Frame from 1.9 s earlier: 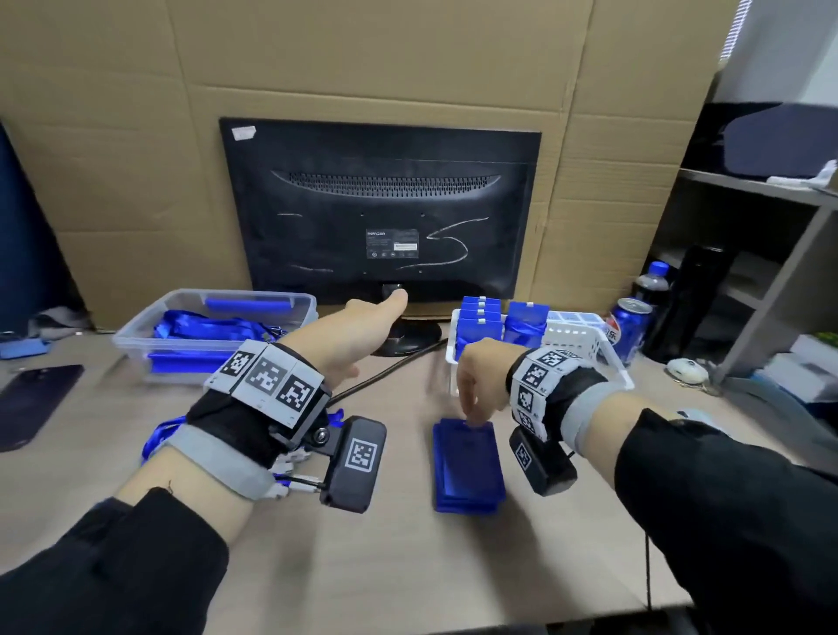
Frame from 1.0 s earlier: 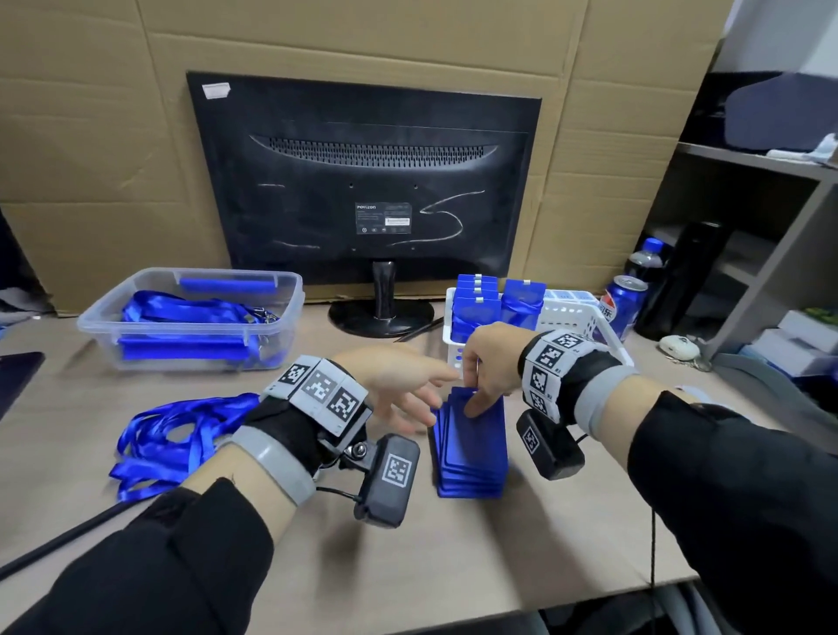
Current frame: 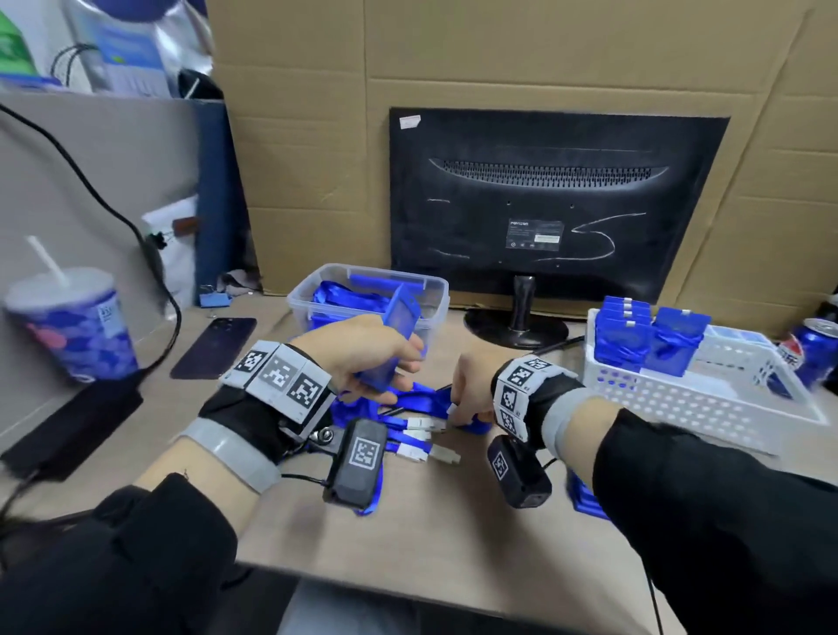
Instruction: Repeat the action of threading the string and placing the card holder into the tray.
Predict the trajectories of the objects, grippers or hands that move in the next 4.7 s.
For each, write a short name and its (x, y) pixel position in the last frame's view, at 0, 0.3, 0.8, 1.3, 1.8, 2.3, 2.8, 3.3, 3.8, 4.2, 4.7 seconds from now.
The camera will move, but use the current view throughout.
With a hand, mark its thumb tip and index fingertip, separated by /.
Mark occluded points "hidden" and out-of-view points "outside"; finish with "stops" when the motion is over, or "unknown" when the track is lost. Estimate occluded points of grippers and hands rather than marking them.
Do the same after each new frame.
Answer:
blue card holder: (392, 338) (408, 318) (402, 287) (424, 270) (434, 278) (427, 279) (432, 281) (425, 268) (438, 280) (456, 323) (454, 332)
blue lanyard with white clip: (432, 406) (439, 394) (449, 291) (444, 342) (457, 338) (440, 345) (506, 359) (501, 355) (509, 355) (514, 343) (508, 351)
left hand: (416, 358)/(422, 353) (429, 356)/(436, 340) (433, 324)/(431, 302) (455, 310)/(453, 279) (473, 294)/(465, 283) (463, 288)/(458, 281) (473, 293)/(462, 282) (456, 293)/(454, 273) (467, 311)/(465, 295) (479, 317)/(481, 321) (477, 332)/(473, 334)
right hand: (453, 426)/(466, 407) (450, 376)/(450, 373) (513, 196)/(508, 217) (477, 289)/(479, 290) (492, 294)/(490, 285) (480, 288)/(501, 294) (481, 310)/(473, 302) (476, 299)/(466, 291) (482, 308)/(472, 303) (490, 277)/(500, 286) (479, 291)/(482, 299)

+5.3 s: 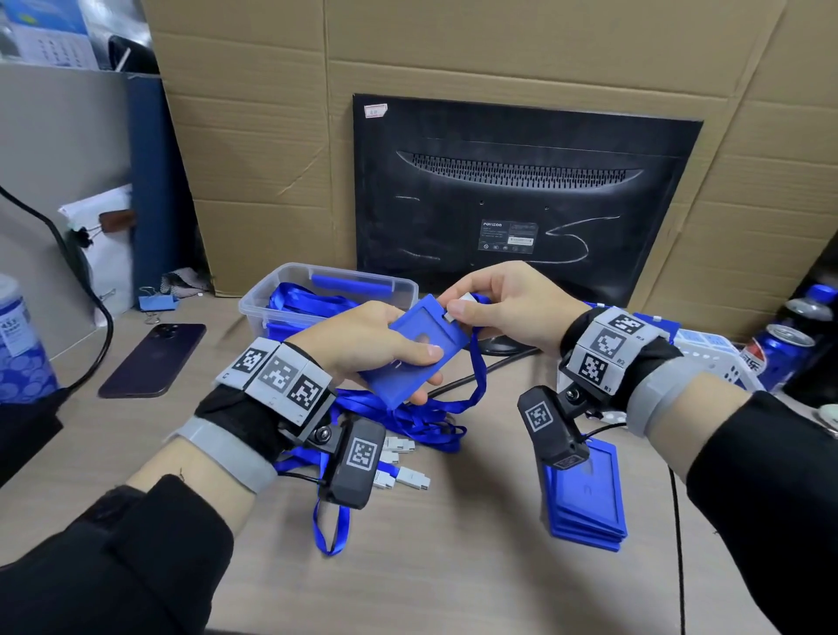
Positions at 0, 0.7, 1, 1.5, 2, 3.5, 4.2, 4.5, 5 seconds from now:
blue card holder: (414, 351) (396, 320) (428, 358) (407, 320) (447, 328) (510, 361) (652, 380) (685, 368) (709, 319)
blue lanyard with white clip: (478, 371) (460, 358) (479, 327) (450, 334) (448, 328) (508, 358) (639, 378) (676, 366) (704, 316)
left hand: (438, 353)/(434, 352) (404, 325)/(406, 317) (423, 371)/(428, 366) (405, 324)/(393, 317) (446, 340)/(441, 343) (507, 356)/(494, 365) (603, 372)/(629, 389) (630, 365)/(653, 335) (647, 327)/(626, 291)
right hand: (453, 306)/(442, 309) (420, 298)/(433, 332) (433, 295)/(445, 312) (422, 325)/(440, 359) (467, 331)/(474, 350) (505, 363)/(487, 308) (618, 381)/(615, 361) (676, 366)/(654, 337) (729, 316)/(735, 306)

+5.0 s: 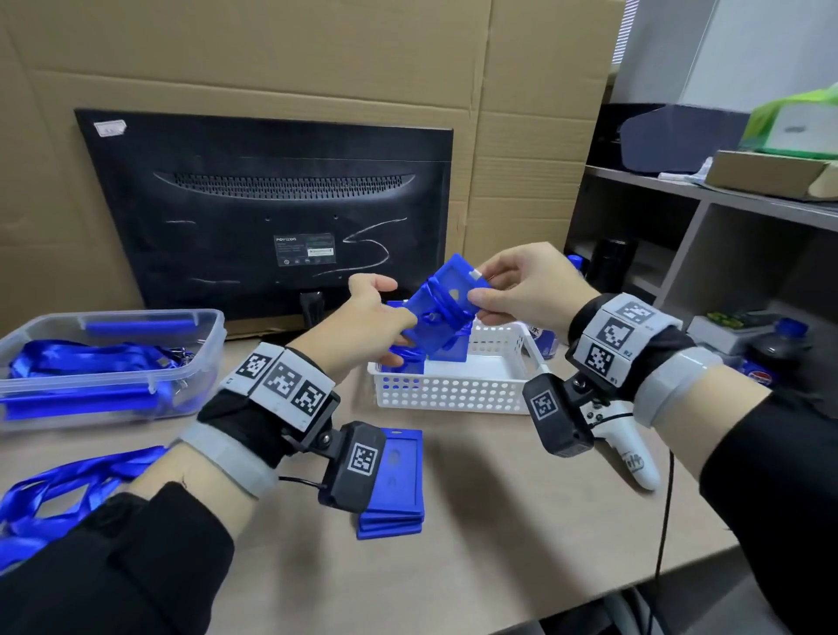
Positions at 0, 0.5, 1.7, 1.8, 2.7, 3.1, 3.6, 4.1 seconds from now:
blue card holder: (443, 304) (477, 329) (450, 338) (450, 338) (445, 328) stops
blue card holder: (394, 473) (394, 473) (394, 473) (394, 473) (394, 473) (396, 468) (320, 411) (74, 413)
blue lanyard with white clip: (445, 301) (477, 330) (451, 340) stops
left hand: (410, 319)/(394, 289) (388, 294)/(368, 306) (377, 297)/(363, 316) (377, 298)/(363, 317) (366, 297)/(346, 323) (323, 302)/(309, 329) (313, 360)/(301, 367) (124, 411)/(137, 421)
right hand: (473, 297)/(477, 287) (507, 314)/(493, 310) (473, 325)/(467, 317) (472, 326)/(466, 317) (418, 355)/(437, 356) (399, 464)/(411, 439) (324, 383)/(355, 367) (193, 537)/(206, 519)

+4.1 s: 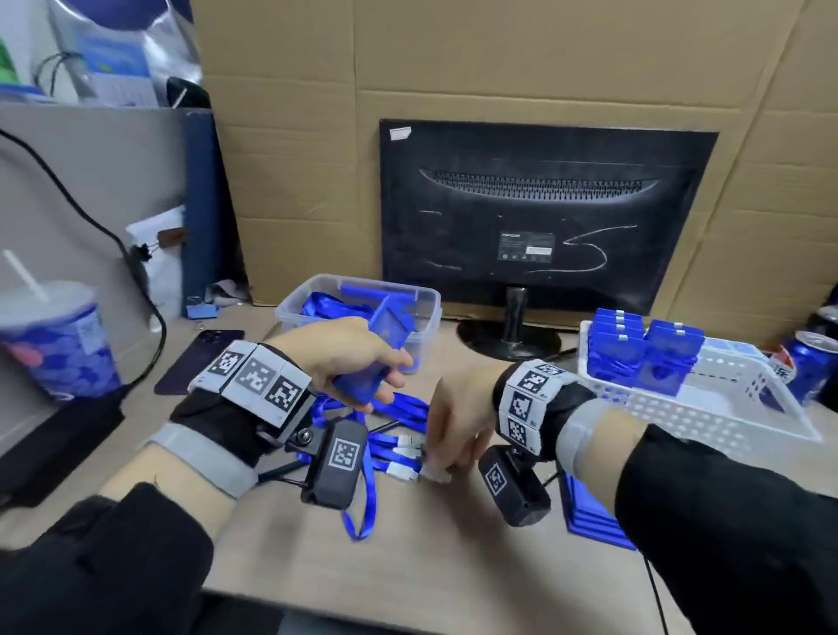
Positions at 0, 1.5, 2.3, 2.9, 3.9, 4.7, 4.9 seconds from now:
blue card holder: (375, 351) (424, 291) (482, 286) (480, 288) (488, 324) (499, 339) (495, 341)
blue lanyard with white clip: (399, 445) (462, 352) (501, 358) (501, 363) (523, 353) (541, 349) (538, 358)
left hand: (403, 358)/(406, 368) (449, 323)/(447, 306) (509, 311)/(502, 296) (502, 319)/(496, 309) (506, 320)/(505, 326) (514, 340)/(508, 350) (511, 341)/(506, 349)
right hand: (436, 474)/(439, 463) (504, 290)/(512, 266) (511, 310)/(528, 343) (511, 328)/(503, 322) (531, 298)/(533, 307) (521, 316)/(519, 321) (522, 307)/(519, 317)

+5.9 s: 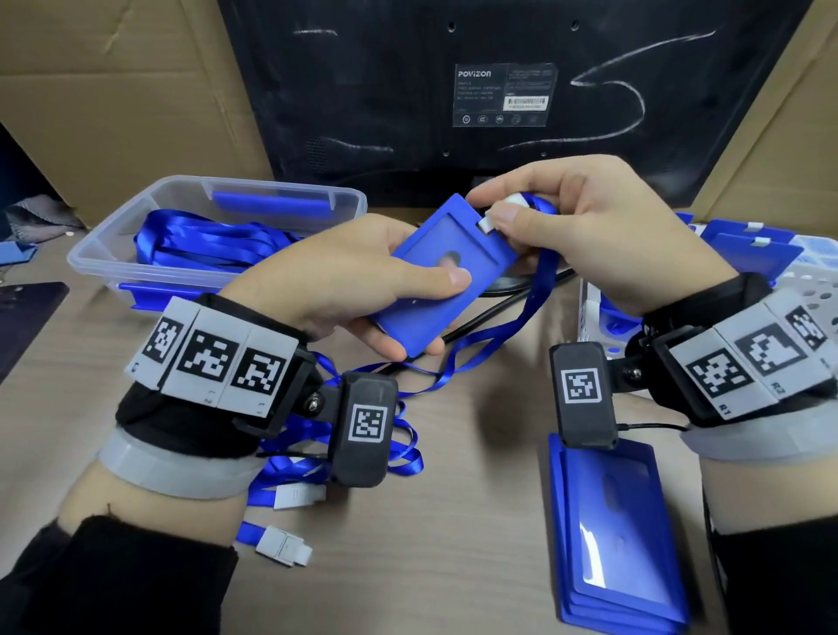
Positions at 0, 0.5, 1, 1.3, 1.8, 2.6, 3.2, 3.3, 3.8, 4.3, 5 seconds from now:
blue card holder: (443, 276) (367, 203) (362, 379) (369, 310) (370, 359) (352, 269) (392, 312) (399, 311) (432, 328) (533, 273) outside
blue lanyard with white clip: (519, 321) (473, 380) (528, 354) (506, 320) (403, 343) (395, 250) (419, 293) (425, 292) (460, 307) (543, 243) outside
left hand: (466, 279)/(458, 288) (375, 200)/(391, 183) (347, 400)/(366, 395) (366, 339)/(386, 337) (358, 375)/(350, 366) (345, 276)/(330, 272) (413, 322)/(363, 318) (420, 319)/(370, 311) (457, 350)/(411, 318) (521, 267)/(532, 272) (789, 252)/(778, 266)
right hand: (502, 210)/(480, 205) (460, 241)/(452, 302) (372, 263)/(422, 346) (445, 284)/(457, 327) (395, 257)/(427, 335) (457, 290)/(449, 349) (437, 282)/(492, 269) (441, 281)/(471, 272) (463, 305)/(475, 299) (590, 238)/(590, 195) outside

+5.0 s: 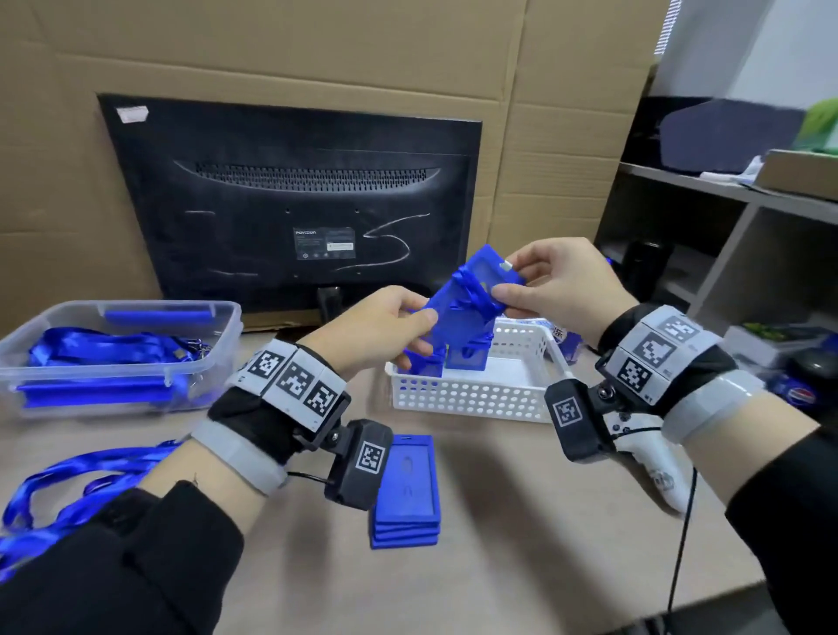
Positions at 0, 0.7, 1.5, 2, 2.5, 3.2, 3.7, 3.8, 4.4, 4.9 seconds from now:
blue card holder: (469, 301) (473, 344) (469, 348) (472, 342) (472, 342) (472, 342) (472, 342) (472, 342) hidden hidden
blue card holder: (407, 481) (407, 481) (407, 481) (407, 481) (411, 468) (121, 420) (52, 431) (61, 416) (188, 371) (180, 296)
blue lanyard with white clip: (474, 293) (474, 345) (470, 349) (469, 350) (467, 351) (467, 351) (467, 351) (467, 351) hidden hidden
blue lanyard with white clip: hidden hidden hidden hidden hidden hidden (112, 514) (105, 497) (275, 264) (248, 291)
left hand: (433, 313)/(438, 320) (398, 294)/(389, 310) (399, 301)/(390, 317) (386, 302)/(366, 317) (310, 318)/(296, 330) (159, 415)/(176, 424) (112, 452)/(125, 429) (109, 449)/(130, 428) (211, 412)/(228, 388) (219, 317)/(229, 294)
right hand: (497, 295)/(505, 279) (494, 334)/(490, 321) (486, 339)/(488, 318) (424, 387)/(433, 376) (395, 466)/(411, 435) (208, 452)/(226, 432) (165, 542)/(177, 529) (136, 490)/(155, 478) (350, 122)/(360, 142) (329, 155)/(344, 184)

